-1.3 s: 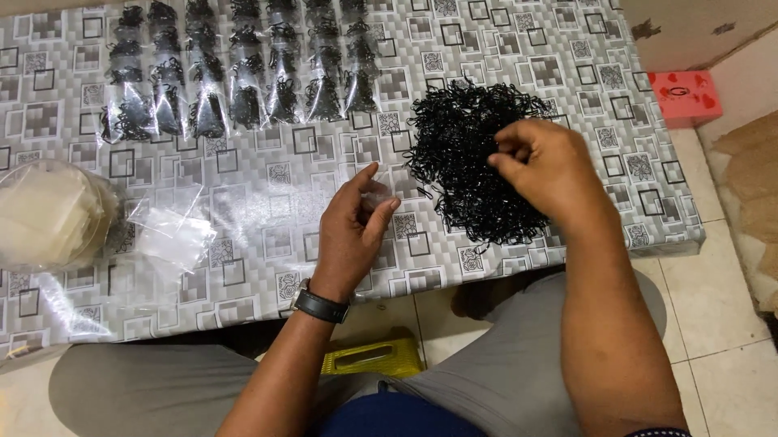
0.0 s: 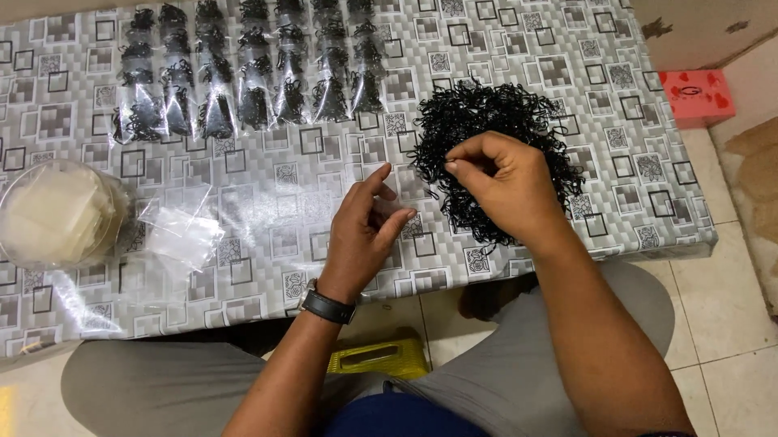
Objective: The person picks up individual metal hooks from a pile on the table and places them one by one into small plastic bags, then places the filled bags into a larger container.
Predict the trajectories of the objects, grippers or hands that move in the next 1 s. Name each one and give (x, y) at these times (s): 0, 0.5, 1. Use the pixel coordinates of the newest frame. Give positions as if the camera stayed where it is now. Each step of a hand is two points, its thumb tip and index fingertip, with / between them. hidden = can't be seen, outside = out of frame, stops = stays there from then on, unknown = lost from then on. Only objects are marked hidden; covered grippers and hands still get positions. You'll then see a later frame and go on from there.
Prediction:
right hand: (451, 169)/(446, 162) (457, 166)/(452, 155) (475, 163)/(470, 159)

